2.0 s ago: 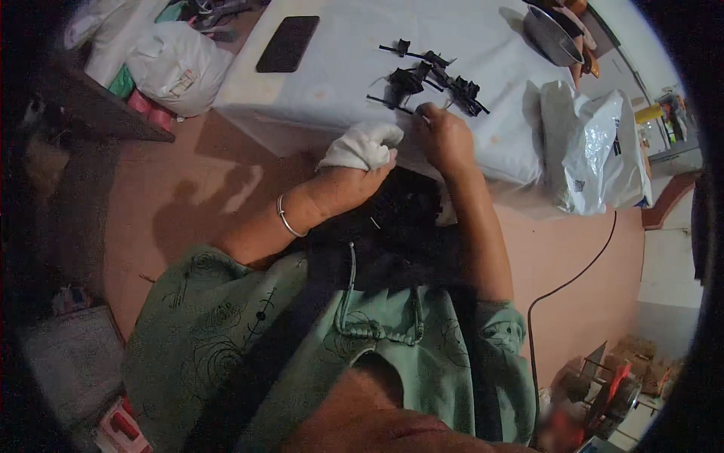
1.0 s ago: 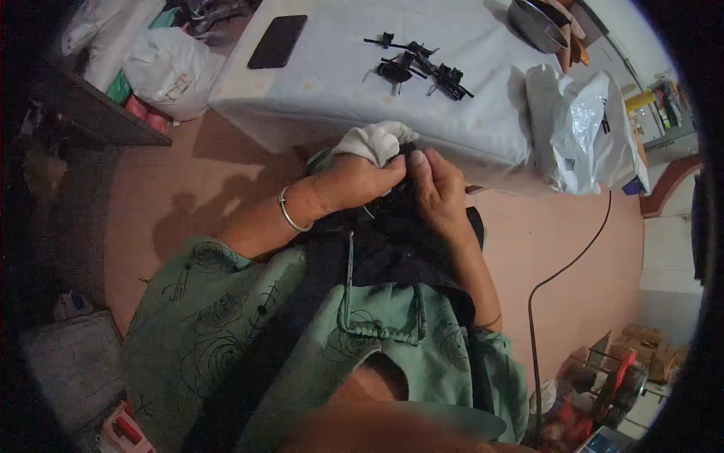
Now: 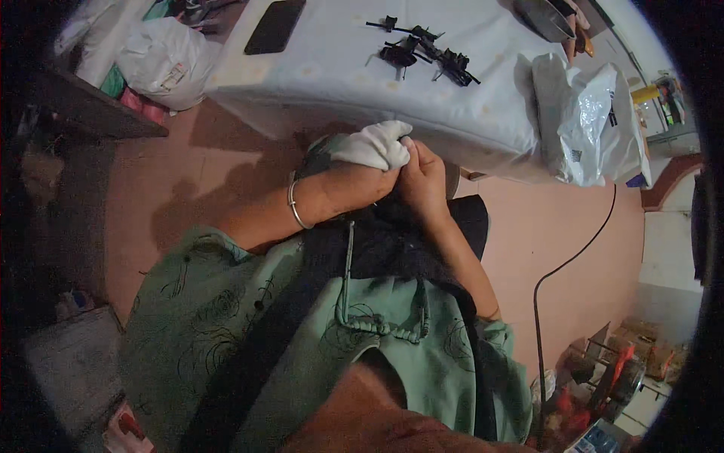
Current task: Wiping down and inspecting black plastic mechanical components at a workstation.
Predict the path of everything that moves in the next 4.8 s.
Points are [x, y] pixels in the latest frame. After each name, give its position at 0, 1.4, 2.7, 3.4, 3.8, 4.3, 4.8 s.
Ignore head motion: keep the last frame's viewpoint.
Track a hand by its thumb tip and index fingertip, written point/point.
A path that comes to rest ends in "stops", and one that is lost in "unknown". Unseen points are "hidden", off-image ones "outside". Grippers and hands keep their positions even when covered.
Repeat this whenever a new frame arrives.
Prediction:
white wiping cloth: [374, 146] [364, 137] [389, 156] [376, 117] [381, 122] [380, 129] [376, 124]
black plastic component with shaft: hidden [390, 142] [415, 155] hidden hidden hidden hidden
black plastic component with shaft: [458, 75] [458, 75] [458, 75] [449, 93] [428, 135] [419, 137] [412, 125]
left hand: [399, 150]/[408, 130] [394, 155]/[402, 130] [412, 171]/[416, 162] [408, 123]/[419, 108] [413, 141]/[422, 126] [412, 147]/[419, 130] [410, 138]/[415, 120]
right hand: [404, 138]/[389, 149] [402, 188]/[400, 180] [410, 161]/[400, 175] [450, 113]/[462, 106] [423, 157]/[434, 138] [421, 148]/[420, 164] [420, 147]/[415, 150]

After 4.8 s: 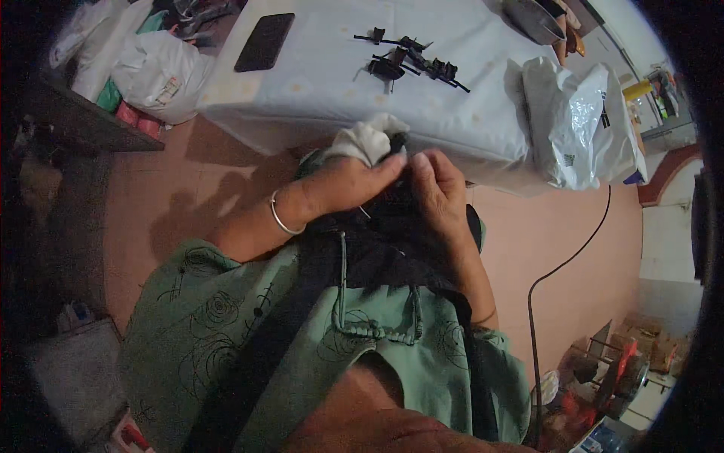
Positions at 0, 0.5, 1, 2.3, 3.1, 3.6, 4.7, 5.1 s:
white wiping cloth: [364, 139] [367, 145] [374, 156] [346, 125] [364, 154] [356, 141] [363, 149] [362, 149]
black plastic component with shaft: [386, 70] [386, 70] [386, 70] [385, 128] [396, 149] [386, 135] [388, 144] [390, 146]
left hand: [399, 152]/[403, 134] [393, 151]/[408, 129] [395, 169]/[405, 155] [380, 141]/[385, 123] [389, 156]/[395, 139] [383, 149]/[390, 139] [388, 162]/[392, 149] [385, 167]/[393, 143]
right hand: [409, 160]/[404, 164] [415, 167]/[415, 164] [397, 162]/[398, 173] [394, 165]/[400, 138] [397, 148]/[392, 164] [403, 168]/[405, 165] [388, 152]/[388, 167] [398, 140]/[399, 153]

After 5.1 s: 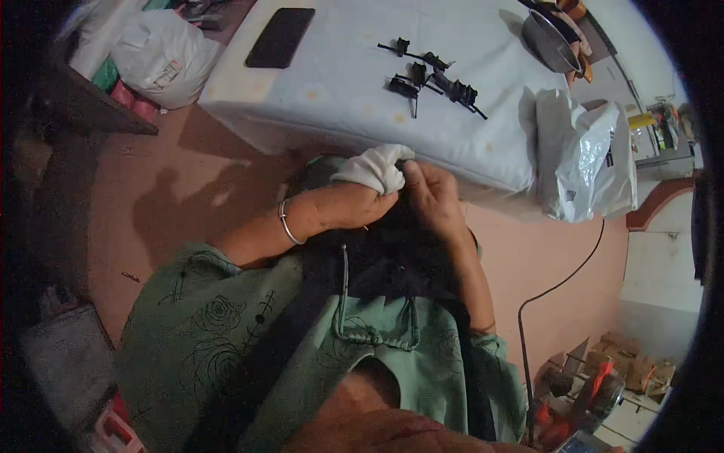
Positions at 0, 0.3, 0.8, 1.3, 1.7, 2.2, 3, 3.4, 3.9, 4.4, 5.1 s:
white wiping cloth: [374, 168] [367, 163] [379, 182] [392, 196] [389, 164] [386, 173] [385, 163] [393, 170] [396, 176] [396, 176] [381, 156]
black plastic component with shaft: [404, 87] [406, 89] [421, 207] [435, 240] [431, 186] [427, 187] [418, 169] [424, 195] [428, 191] [425, 180] hidden
left hand: [397, 189]/[408, 165] [393, 176]/[398, 161] [409, 204]/[427, 188] [412, 235]/[429, 223] [419, 176]/[428, 166] [418, 191]/[425, 173] [410, 180]/[416, 166] [414, 194]/[427, 179] [415, 196]/[429, 191] [418, 193]/[425, 186] [412, 172]/[421, 154]
right hand: [412, 162]/[411, 174] [422, 113]/[434, 117] [430, 177]/[426, 183] [428, 186]/[413, 190] [413, 204]/[427, 200] [428, 186]/[423, 196] [428, 197]/[432, 191] [430, 187]/[438, 192] [426, 198]/[430, 203] [420, 184]/[418, 196] [476, 126]/[480, 125]

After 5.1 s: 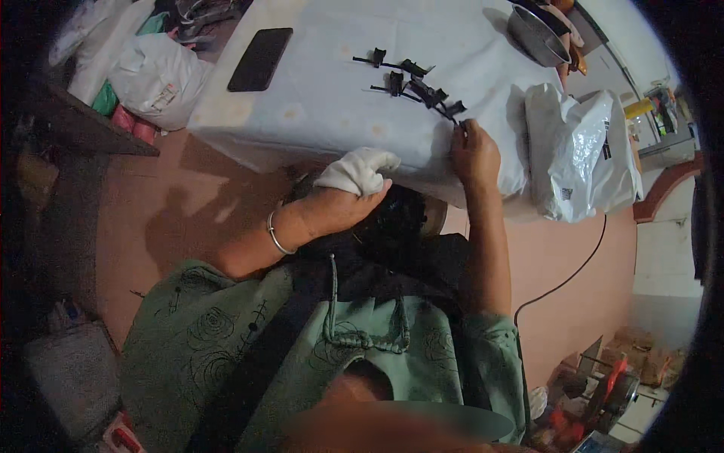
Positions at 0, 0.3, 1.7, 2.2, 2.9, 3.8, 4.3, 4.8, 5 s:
white wiping cloth: [358, 171] [361, 162] [357, 186] [359, 172] [367, 186] [356, 153] [361, 172] [360, 171] [355, 158]
black plastic component with shaft: [455, 110] [411, 147] [389, 195] [382, 180] [389, 195] hidden hidden hidden hidden
black plastic component with shaft: [437, 99] [437, 99] [437, 99] [437, 99] [437, 99] [398, 149] [399, 196] [391, 190] [376, 176]
left hand: [390, 184]/[398, 165] [401, 166]/[409, 145] [388, 198]/[397, 173] [383, 183]/[387, 173] [394, 204]/[396, 195] [392, 160]/[394, 139] [397, 192]/[405, 170] [391, 185]/[397, 162] [385, 174]/[389, 161]
right hand: [459, 130]/[464, 129] [431, 181]/[432, 176] [398, 188]/[392, 202] [402, 204]/[404, 200] [394, 192]/[390, 203] [425, 171]/[427, 168] [407, 177]/[412, 188] [404, 182]/[395, 193] [404, 194]/[403, 189]

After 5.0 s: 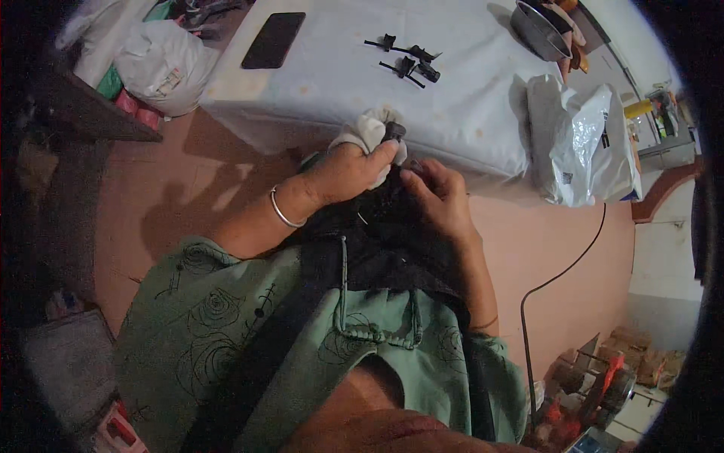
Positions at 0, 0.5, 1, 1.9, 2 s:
white wiping cloth: [366, 131] [379, 148] [378, 148] [364, 149] [364, 150]
black plastic component with shaft: [394, 135] [411, 161] [403, 166] hidden hidden
left hand: [395, 146]/[399, 135] [402, 167]/[418, 149] [396, 167]/[404, 158] [386, 153]/[386, 148] [388, 157]/[389, 151]
right hand: [412, 168]/[411, 165] [405, 170]/[409, 175] [405, 168]/[403, 180] [420, 90]/[426, 88] [421, 93]/[427, 91]

